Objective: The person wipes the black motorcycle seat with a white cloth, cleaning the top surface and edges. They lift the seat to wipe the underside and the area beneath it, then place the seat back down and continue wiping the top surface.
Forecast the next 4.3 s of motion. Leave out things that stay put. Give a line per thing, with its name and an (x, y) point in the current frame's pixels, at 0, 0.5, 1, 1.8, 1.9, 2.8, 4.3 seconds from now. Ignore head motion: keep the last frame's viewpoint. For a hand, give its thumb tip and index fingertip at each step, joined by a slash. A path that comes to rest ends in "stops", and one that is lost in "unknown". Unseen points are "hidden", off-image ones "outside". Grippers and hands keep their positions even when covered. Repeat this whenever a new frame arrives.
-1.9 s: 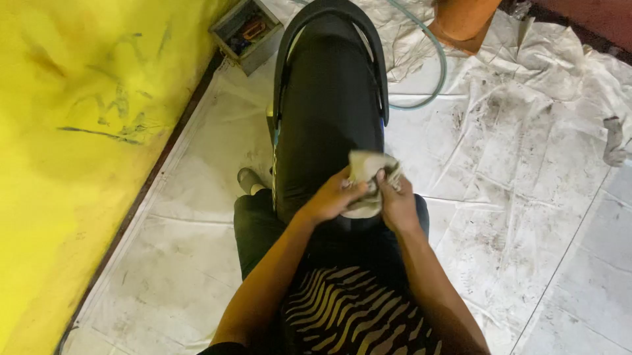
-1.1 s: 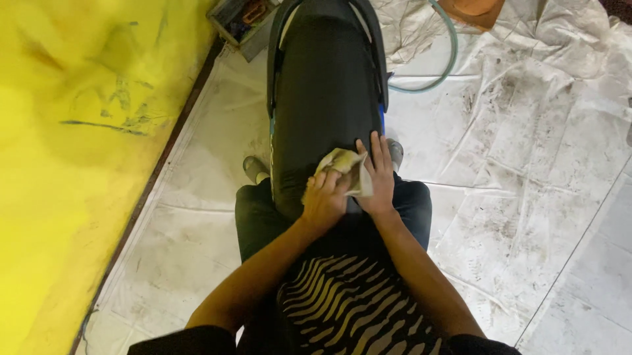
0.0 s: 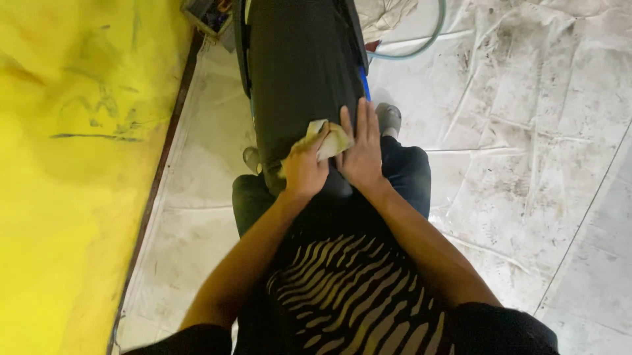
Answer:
off-white cleaning cloth: (324, 141) (239, 48) (305, 75) (322, 91) (326, 109) (338, 119) (384, 76)
left hand: (323, 155)/(327, 124) (212, 29)/(239, 35) (348, 135)/(360, 100) (357, 116)/(349, 91) (368, 163)/(377, 132) (364, 157)/(364, 143) (277, 86)/(259, 57)
right hand: (332, 142)/(341, 107) (316, 150)/(319, 116) (334, 151)/(333, 125) (328, 146)/(337, 123) (329, 146)/(338, 123) (324, 149)/(329, 113) (364, 57)/(398, 26)

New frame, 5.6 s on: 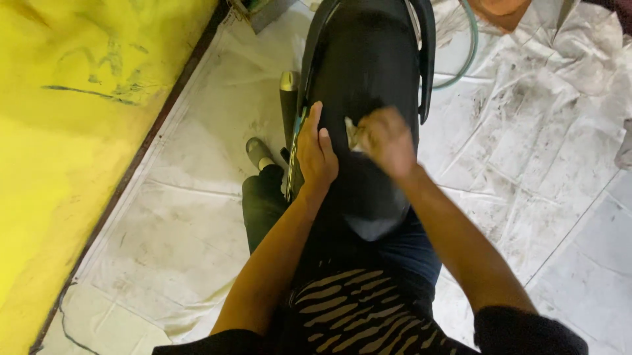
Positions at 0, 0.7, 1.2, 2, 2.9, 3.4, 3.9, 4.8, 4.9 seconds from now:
off-white cleaning cloth: (357, 135) (346, 137) (358, 84) (384, 202) (385, 147) (432, 169) (408, 75) (404, 121) (403, 119)
left hand: (322, 131)/(318, 105) (324, 134)/(318, 107) (331, 134)/(326, 109) (326, 138)/(333, 117) (331, 135)/(334, 118) (337, 140)/(337, 122) (338, 136)/(336, 118) (343, 138)/(340, 121) (343, 139)/(340, 121)
right hand: (361, 126)/(364, 123) (352, 130)/(360, 129) (364, 73)/(378, 74) (350, 214)/(362, 217) (367, 155)/(375, 143) (439, 170)/(442, 161) (407, 82)/(417, 75) (393, 138)/(410, 128) (390, 141)/(406, 135)

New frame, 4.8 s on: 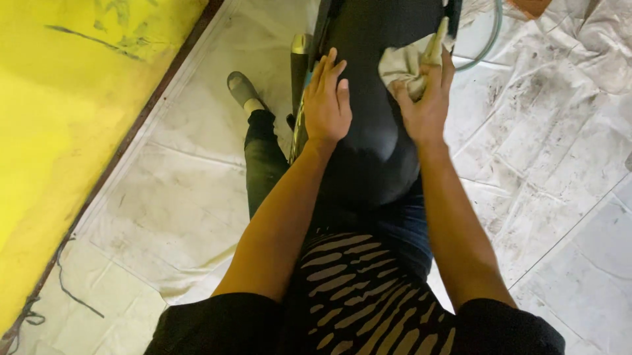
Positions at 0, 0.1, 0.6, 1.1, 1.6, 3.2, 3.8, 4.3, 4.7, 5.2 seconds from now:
off-white cleaning cloth: (413, 63) (412, 60) (386, 85) (353, 5) (273, 158) hidden (315, 195) (354, 130) (361, 59) (308, 181)
left hand: (345, 80)/(343, 61) (345, 81)/(343, 61) (338, 93)/(331, 68) (290, 130)/(298, 127) (241, 75)/(248, 72) (303, 46)/(305, 32) (304, 46)/(307, 36) (303, 44)/(305, 35) stops
right hand: (399, 84)/(419, 72) (397, 87)/(414, 78) (389, 91)/(397, 67) (357, 16)/outside (269, 180)/(274, 179) unknown

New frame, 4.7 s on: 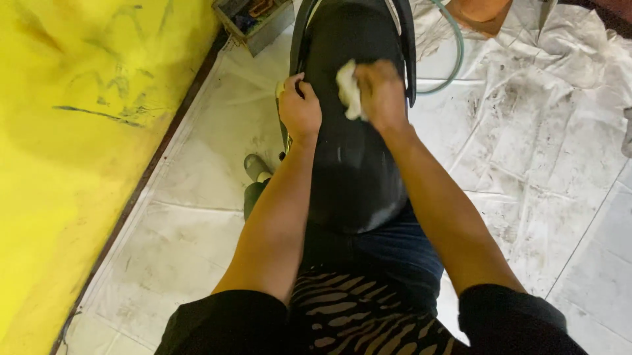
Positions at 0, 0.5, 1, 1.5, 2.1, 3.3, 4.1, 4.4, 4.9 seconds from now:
off-white cleaning cloth: (351, 89) (319, 201) (380, 35) (335, 151) (399, 56) (425, 186) (437, 163) (416, 97) (404, 86)
left hand: (303, 85)/(303, 78) (302, 83)/(303, 75) (305, 86)/(305, 78) (302, 85)/(303, 76) (307, 84)/(306, 75) (424, 189)/(416, 176) (350, 128)/(324, 106) (363, 176)/(334, 147) (402, 145)/(399, 114)
right hand: (358, 79)/(356, 83) (318, 207)/(327, 200) (377, 39)/(386, 34) (341, 149)/(350, 157) (407, 55)/(404, 48) (448, 176)/(442, 171) (436, 161)/(433, 162) (407, 102)/(418, 96) (403, 90)/(408, 78)

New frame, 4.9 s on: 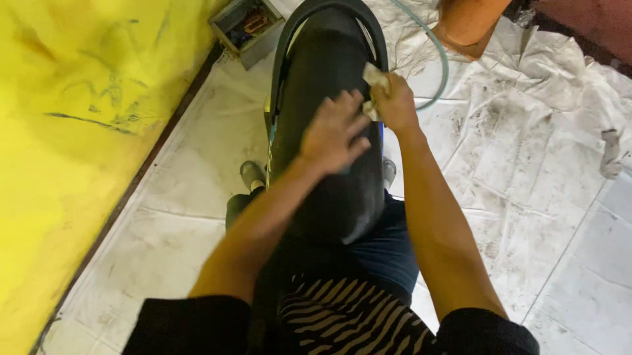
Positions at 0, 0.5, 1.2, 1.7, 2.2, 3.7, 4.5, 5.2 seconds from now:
off-white cleaning cloth: (374, 87) (317, 172) (325, 118) (320, 112) (324, 117) (262, 186) (375, 126) (413, 265)
left hand: (367, 142)/(366, 112) (318, 72)/(309, 55) (310, 58)/(304, 60) (295, 69)/(290, 71) (279, 71)/(275, 75) (258, 182)/(263, 173) (395, 79)/(394, 70) (392, 95)/(399, 79)
right hand: (373, 90)/(379, 79) (310, 183)/(311, 171) (319, 120)/(328, 110) (310, 108)/(326, 109) (325, 115)/(334, 119) (262, 208)/(268, 203) (353, 121)/(378, 102) (393, 254)/(405, 260)

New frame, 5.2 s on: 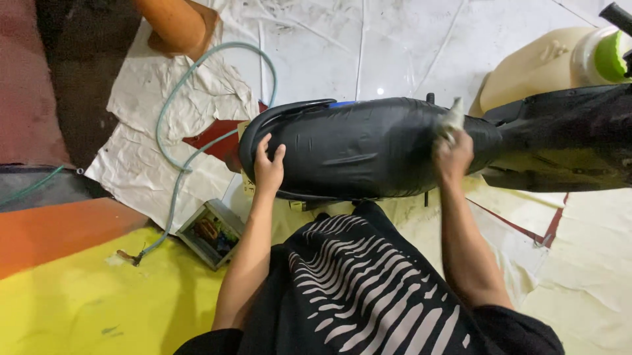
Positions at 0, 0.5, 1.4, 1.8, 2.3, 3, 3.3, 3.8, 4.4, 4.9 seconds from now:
off-white cleaning cloth: (451, 122) (321, 124) (354, 158) (361, 145) (373, 149) (370, 143) (383, 111) (349, 160) (336, 136) (329, 129)
left hand: (284, 144)/(269, 132) (277, 154)/(263, 137) (354, 143)/(351, 138) (373, 145)/(362, 138) (370, 134)/(359, 127) (312, 125)/(301, 122) (307, 91)/(294, 85) (286, 184)/(283, 181) (275, 132)/(264, 125) (273, 159)/(254, 145)
right hand: (436, 141)/(444, 128) (335, 127)/(336, 127) (375, 157)/(371, 151) (359, 168)/(375, 118) (402, 143)/(420, 110) (446, 128)/(442, 127) (496, 86)/(504, 92) (424, 196)/(420, 194) (391, 119)/(403, 99) (393, 139)/(399, 140)

